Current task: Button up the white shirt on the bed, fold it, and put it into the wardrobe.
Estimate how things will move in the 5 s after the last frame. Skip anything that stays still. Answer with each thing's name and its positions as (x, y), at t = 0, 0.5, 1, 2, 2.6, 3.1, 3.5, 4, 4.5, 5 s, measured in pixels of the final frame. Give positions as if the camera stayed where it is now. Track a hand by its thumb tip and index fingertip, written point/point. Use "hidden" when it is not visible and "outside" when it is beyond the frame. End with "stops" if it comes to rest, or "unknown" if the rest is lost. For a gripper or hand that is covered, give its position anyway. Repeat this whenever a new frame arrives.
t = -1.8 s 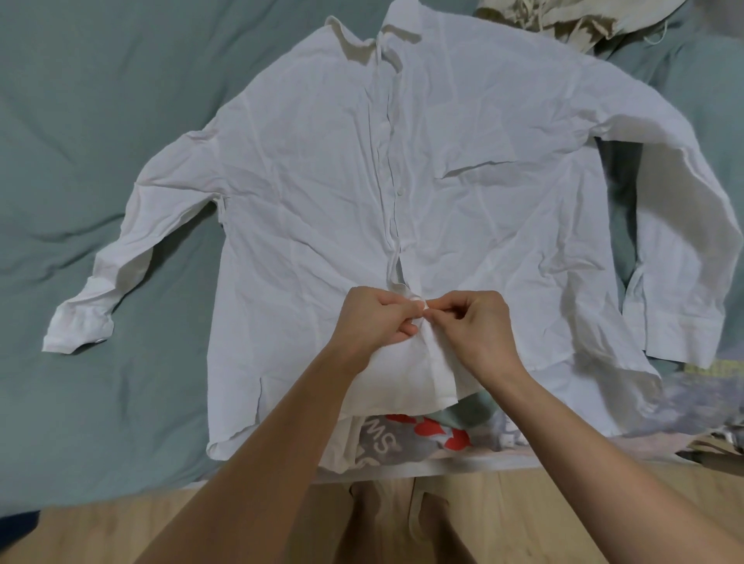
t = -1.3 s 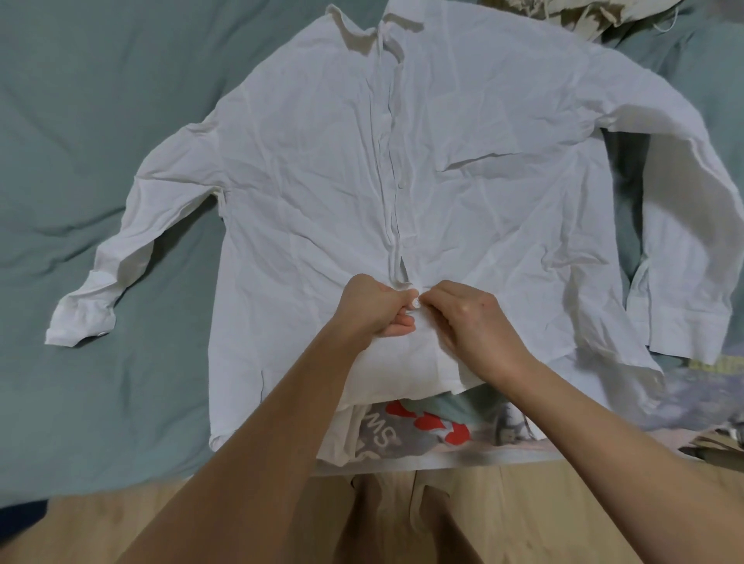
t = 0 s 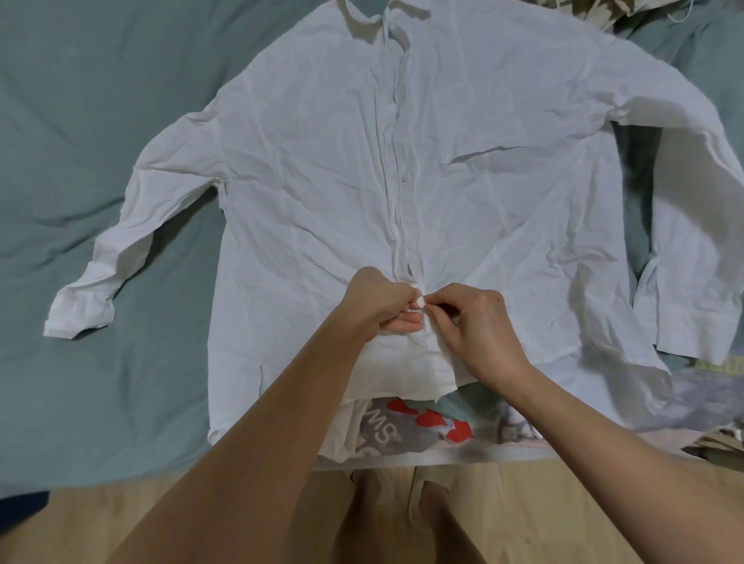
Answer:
white button-up shirt: (413, 198) (414, 197) (414, 198) (414, 194) (416, 198) (400, 212) (343, 249) (366, 237) (368, 247) (387, 255)
left hand: (417, 306)/(417, 306) (414, 288)/(418, 299) (425, 284)/(422, 289) (412, 300)/(420, 290) (416, 313)/(421, 298) (259, 420)/(242, 395) (170, 394)/(179, 376) (207, 354)/(212, 361) (208, 407)/(212, 408) (237, 420)/(226, 380)
right hand: (428, 302)/(418, 301) (436, 299)/(430, 302) (430, 296)/(426, 305) (437, 292)/(434, 304) (434, 322)/(435, 322) (317, 412)/(309, 380) (297, 400)/(292, 392) (361, 406)/(353, 418) (471, 447)/(463, 472) (467, 434)/(483, 417)

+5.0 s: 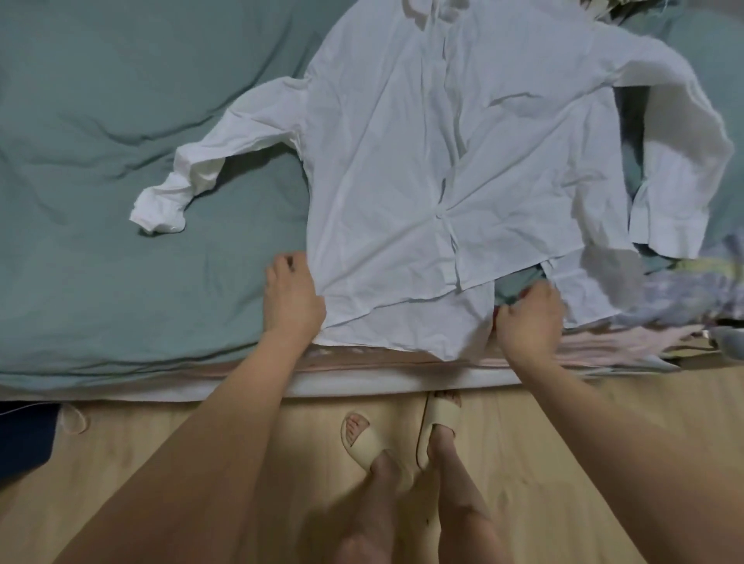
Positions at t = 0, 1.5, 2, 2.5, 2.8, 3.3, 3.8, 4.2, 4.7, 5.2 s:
white button-up shirt: (453, 151) (492, 132) (475, 145) (470, 154) (475, 149) (503, 153) (510, 157) (495, 165) (503, 164) (505, 165)
left hand: (311, 300)/(302, 268) (500, 145)/(488, 165) (504, 269)/(484, 213) (516, 280)/(515, 252) (532, 235)/(558, 192) (595, 232)/(585, 227) (603, 291)/(607, 283) (464, 317)/(478, 266) (454, 233)/(455, 240) (486, 255)/(485, 251)
right hand: (507, 308)/(519, 296) (562, 269)/(559, 268) (510, 315)/(520, 310) (561, 282)/(575, 241) (652, 276)/(642, 272) (633, 236)/(650, 206) (682, 286)/(675, 258) (558, 307)/(556, 278) (512, 316)/(527, 303) (529, 254)/(528, 258)

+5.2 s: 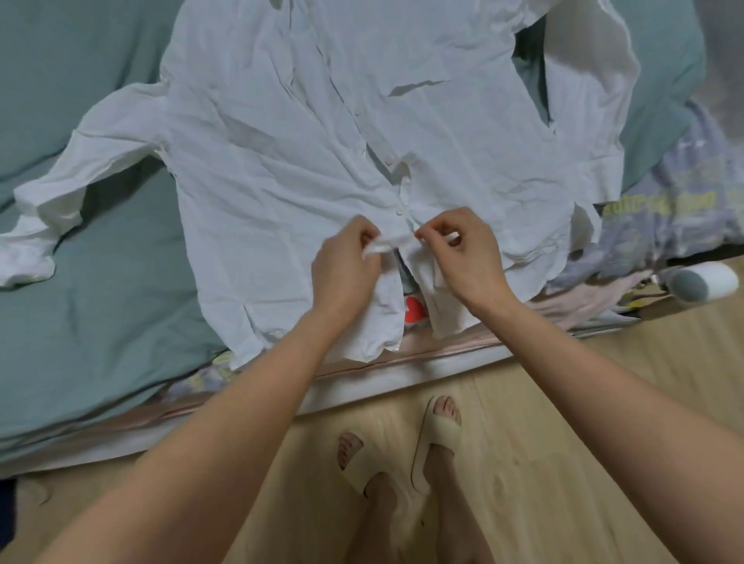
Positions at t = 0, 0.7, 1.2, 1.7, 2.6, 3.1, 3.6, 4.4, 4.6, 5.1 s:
white button-up shirt: (366, 134) (360, 134) (354, 134) (354, 138) (361, 144) (356, 144) (370, 147) (346, 145) (349, 144) (356, 145)
left hand: (376, 241)/(373, 237) (400, 268)/(366, 250) (367, 241)/(362, 245) (376, 250)/(370, 254) (405, 297)/(386, 261) (449, 265)/(465, 253) (389, 244)/(393, 230) (187, 364)/(198, 357) (195, 352)/(217, 314) (353, 346)/(350, 314)
right hand: (419, 231)/(419, 236) (412, 280)/(428, 271) (406, 258)/(410, 269) (400, 253)/(433, 216) (469, 269)/(464, 254) (569, 219)/(569, 217) (517, 223)/(507, 213) (327, 329)/(320, 333) (339, 327)/(330, 310) (419, 313)/(428, 298)

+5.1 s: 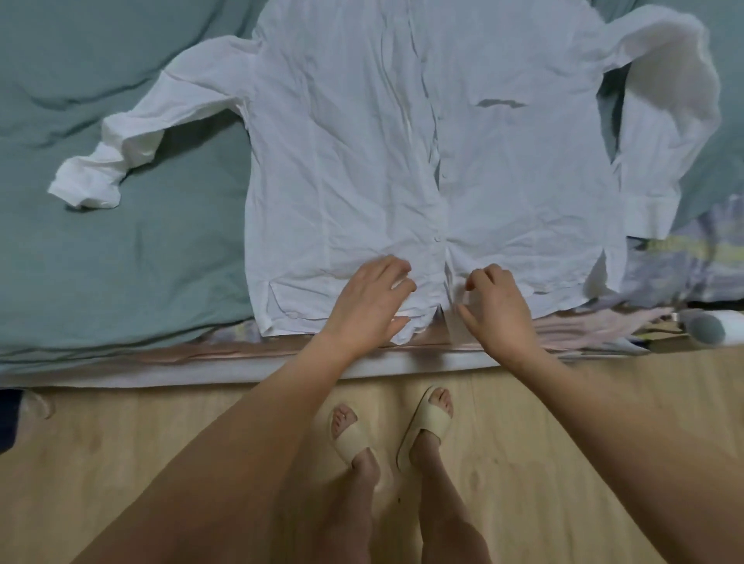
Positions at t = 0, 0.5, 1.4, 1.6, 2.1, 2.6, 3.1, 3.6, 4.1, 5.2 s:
white button-up shirt: (432, 137) (435, 145) (434, 138) (434, 138) (429, 121) (419, 129) (417, 136) (426, 123) (427, 118) (425, 66)
left hand: (396, 325)/(399, 295) (412, 274)/(413, 273) (406, 216)/(408, 225) (397, 144)/(403, 152) (394, 108)/(386, 91) (399, 80)/(383, 66) (390, 42)/(382, 34) (404, 70)/(412, 66) (422, 72)/(429, 52) outside
right hand: (462, 306)/(472, 294) (455, 299)/(461, 276) (481, 241)/(478, 251) (475, 147)/(470, 150) (443, 106)/(448, 108) (426, 82)/(419, 69) outside outside outside outside

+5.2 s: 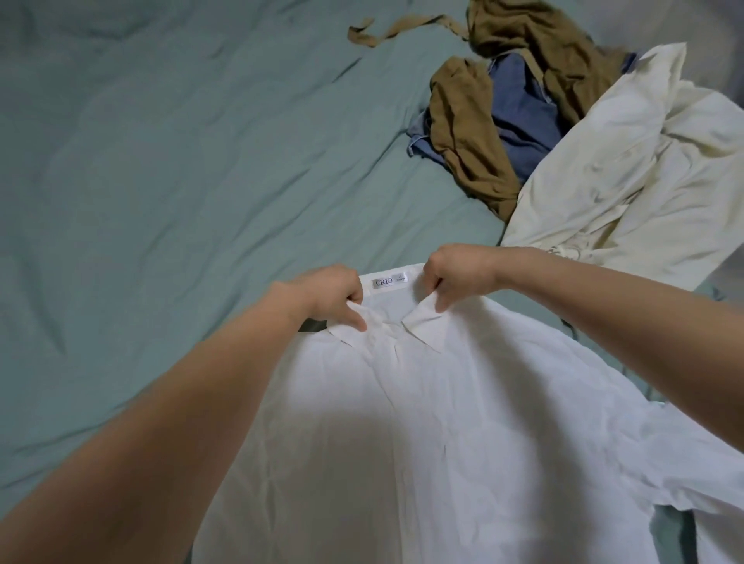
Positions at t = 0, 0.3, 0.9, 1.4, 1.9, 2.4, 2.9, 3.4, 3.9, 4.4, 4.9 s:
white button-up shirt: (418, 488) (419, 487) (420, 490) (421, 486) (420, 494) (416, 511) (415, 492) (413, 491) (413, 499) (412, 499) (424, 499)
left hand: (366, 324)/(340, 311) (433, 339)/(418, 310) (435, 336)/(409, 340) (431, 312)/(390, 319) (411, 306)/(403, 313) (408, 291)/(417, 295) (348, 300)/(364, 294) (372, 297)/(358, 259) (413, 291)/(406, 286) (450, 279)/(431, 282) (432, 277)/(432, 276)
right hand: (438, 307)/(440, 305) (416, 276)/(430, 290) (452, 289)/(427, 298) (432, 263)/(427, 262) (434, 318)/(433, 307) (455, 312)/(436, 309) (448, 302)/(433, 306) (442, 282)/(439, 280) (451, 309)/(449, 267) (525, 318)/(545, 331) (518, 364)/(515, 331)

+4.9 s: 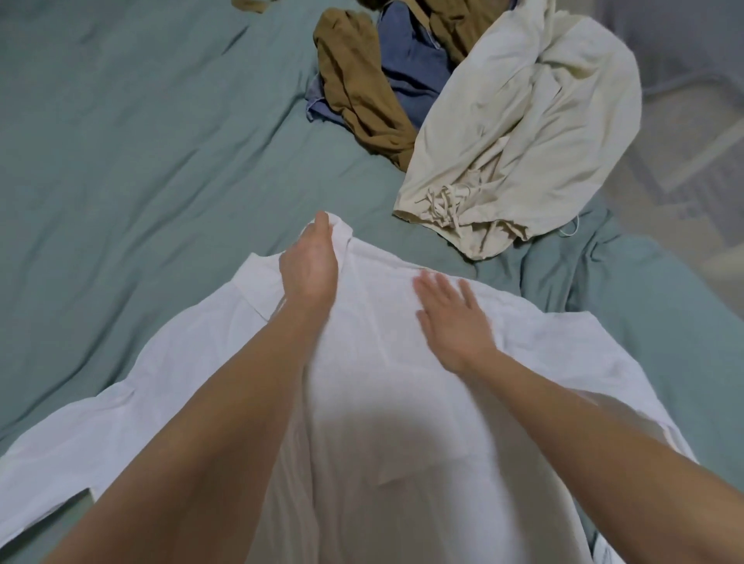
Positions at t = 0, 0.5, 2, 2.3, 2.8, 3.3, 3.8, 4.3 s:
white button-up shirt: (337, 454) (338, 466) (323, 500) (307, 514) (307, 528) outside outside outside
left hand: (320, 232)/(322, 232) (303, 240)/(298, 227) (97, 381)/(97, 382) (16, 424)/(26, 436) outside outside outside outside
right hand: (420, 306)/(419, 276) (392, 283)/(399, 257) (115, 401)/(127, 354) (152, 406)/(175, 352) (143, 439)/(154, 388) outside outside outside

